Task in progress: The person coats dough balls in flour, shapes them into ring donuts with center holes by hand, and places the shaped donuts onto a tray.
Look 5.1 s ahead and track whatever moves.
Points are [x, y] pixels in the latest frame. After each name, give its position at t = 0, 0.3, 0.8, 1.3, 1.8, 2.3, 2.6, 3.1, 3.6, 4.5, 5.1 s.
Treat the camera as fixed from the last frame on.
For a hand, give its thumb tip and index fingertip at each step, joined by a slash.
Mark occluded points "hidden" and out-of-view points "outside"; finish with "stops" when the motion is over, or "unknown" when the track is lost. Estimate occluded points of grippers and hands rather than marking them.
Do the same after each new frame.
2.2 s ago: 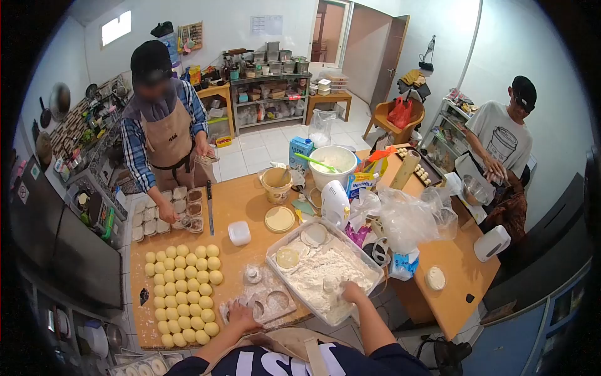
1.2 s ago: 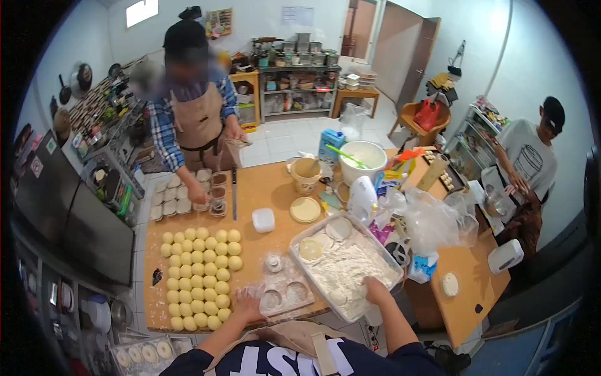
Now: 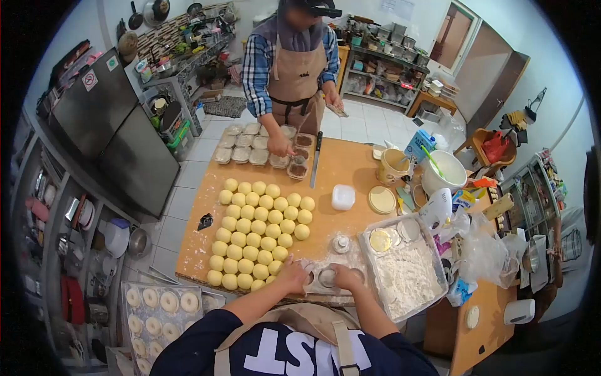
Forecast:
small white donut press: [341, 244] [341, 244] [341, 244] [341, 244] [341, 244] [341, 244] [339, 246] [328, 274] [328, 275] [327, 275] [333, 275]
flour-coated dough piece: hidden hidden [424, 268] [406, 267] [414, 271] [327, 277] stops
right hand: [332, 277]/[329, 269] [331, 278]/[325, 269] [422, 265]/[427, 261] [408, 272]/[409, 261] [412, 275]/[414, 266] [330, 278]/[327, 268] [344, 246]/[339, 241] [335, 278]/[327, 273] [333, 280]/[328, 277] [332, 280]/[328, 278] [340, 278]/[333, 274]

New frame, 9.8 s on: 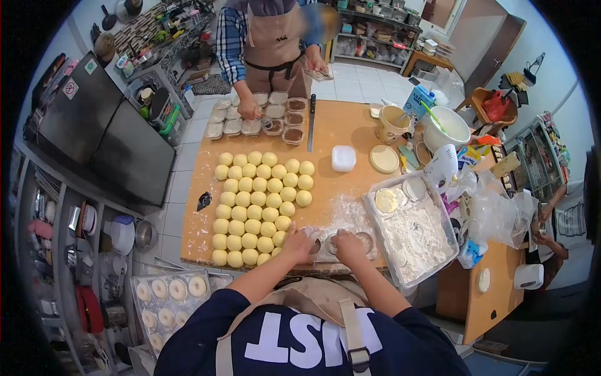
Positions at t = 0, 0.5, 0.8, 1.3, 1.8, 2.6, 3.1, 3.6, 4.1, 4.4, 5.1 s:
clear three-hole donut mold: [330, 245] [330, 245] [330, 245] [330, 245] [330, 245] [298, 229] [331, 248] stops
small white donut press: [333, 242] [334, 242] [346, 211] stops
flour-coated dough piece: [331, 245] [331, 245] [331, 245] [331, 245] [331, 245] [333, 245] [384, 234] [339, 232] [325, 226] [331, 223] [362, 215]
left hand: [312, 262]/[316, 234] [312, 264]/[316, 231] [311, 264]/[317, 230] [312, 264]/[312, 242] [313, 265]/[314, 245] [287, 265]/[273, 227] [310, 271]/[307, 255] [337, 236]/[338, 224] [323, 232]/[316, 219] [331, 226]/[325, 217] [351, 217]/[355, 205]
right hand: [341, 246]/[336, 244] [341, 245]/[334, 242] [352, 218]/[347, 212] [342, 251]/[340, 239] [373, 228]/[373, 219] [342, 246]/[341, 239] [384, 237]/[389, 229] [335, 237]/[344, 227] [324, 233]/[337, 223] [331, 228]/[341, 212] [363, 215]/[377, 184]

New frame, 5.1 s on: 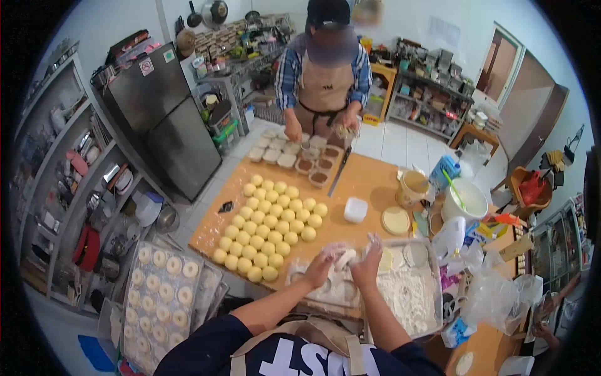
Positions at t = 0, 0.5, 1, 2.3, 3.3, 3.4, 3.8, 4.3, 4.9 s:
flour-coated dough piece: [346, 258] [344, 262] [201, 297] [137, 344] [139, 354] [135, 352] [145, 351] [163, 351] [159, 353]
left hand: [332, 255]/[343, 248] [324, 253]/[336, 243] [177, 287]/[194, 286] [118, 345]/[127, 339] [119, 350]/[133, 348] [120, 354]/[131, 349] [128, 353]/[136, 347] [149, 352]/[159, 351] [166, 364]/[158, 356]
right hand: [347, 259]/[368, 235] [347, 255]/[361, 226] [191, 287]/[192, 282] [126, 331]/[131, 331] [125, 342]/[128, 343] [124, 342]/[126, 343] [133, 340]/[137, 340] [149, 347]/[156, 342] [160, 349]/[152, 345]

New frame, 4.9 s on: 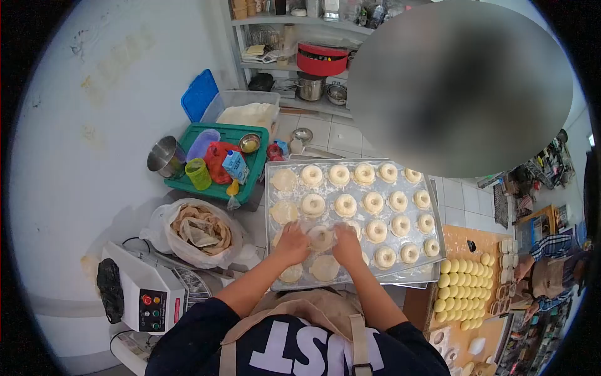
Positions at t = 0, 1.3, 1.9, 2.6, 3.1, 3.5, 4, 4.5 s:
flour-coated dough piece: hidden hidden outside outside outside [448, 355] stops
left hand: [310, 251]/[310, 234] [411, 290]/[425, 254] [435, 367]/[458, 357] [430, 351]/[448, 347] [429, 345]/[438, 341] [432, 347]/[449, 345] stops
right hand: [337, 245]/[332, 229] [453, 358]/[462, 359] outside outside outside [439, 357]/[443, 352] [455, 360]/[459, 355] [442, 357]/[444, 352]

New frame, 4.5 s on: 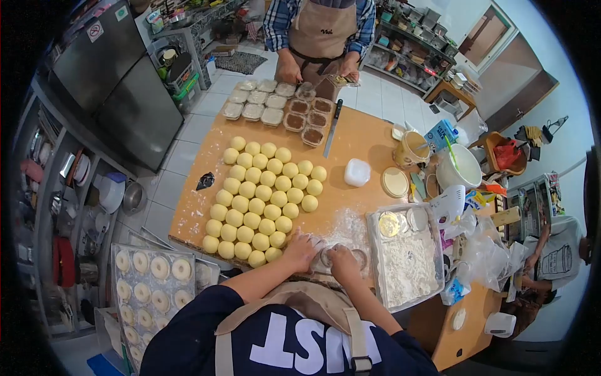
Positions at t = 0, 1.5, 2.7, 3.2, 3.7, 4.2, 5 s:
small white donut press: [330, 253] [343, 250] [340, 255] [329, 255] stops
right hand: [336, 260]/[330, 255] [350, 255]/[344, 249] [347, 258]/[342, 252] [336, 262]/[332, 259] [339, 260]/[334, 257] [336, 260]/[331, 257] [334, 261]/[329, 258]

